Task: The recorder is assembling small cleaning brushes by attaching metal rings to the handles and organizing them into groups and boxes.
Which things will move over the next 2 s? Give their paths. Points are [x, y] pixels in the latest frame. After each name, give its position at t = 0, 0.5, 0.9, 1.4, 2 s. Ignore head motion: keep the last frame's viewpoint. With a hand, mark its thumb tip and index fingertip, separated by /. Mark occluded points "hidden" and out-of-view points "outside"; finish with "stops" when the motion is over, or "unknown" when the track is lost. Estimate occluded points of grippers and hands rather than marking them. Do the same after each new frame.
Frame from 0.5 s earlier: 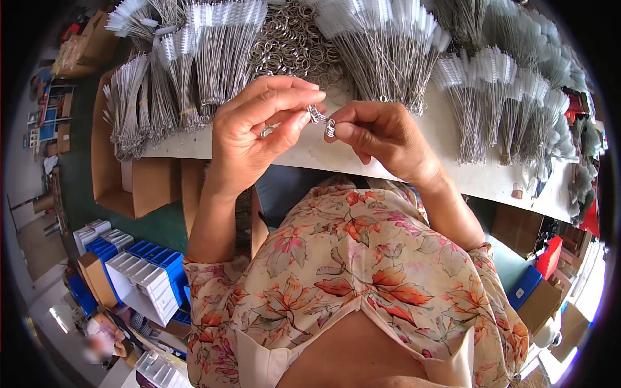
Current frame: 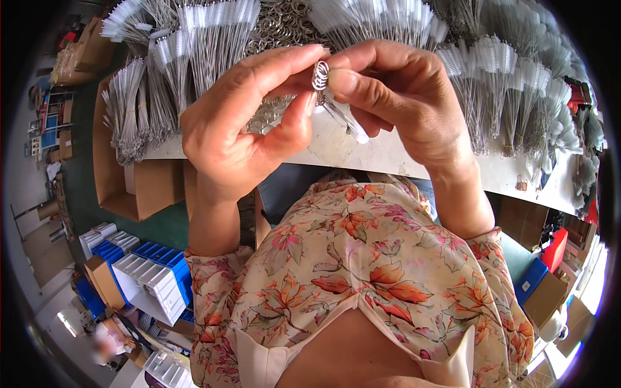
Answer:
bunch of small wire cleaning brushes on a metal ring: [335, 104] [326, 98] [328, 87] [321, 83] [302, 78]
left hand: [305, 87]/[304, 50] [309, 66]/[307, 52] [290, 48]/[293, 35] [270, 36]/[288, 31] [251, 23]/[274, 23]
right hand: [336, 79]/[325, 75] [336, 81]/[331, 78] [332, 57]/[324, 60] [317, 45]/[311, 48] [301, 46]/[298, 33]

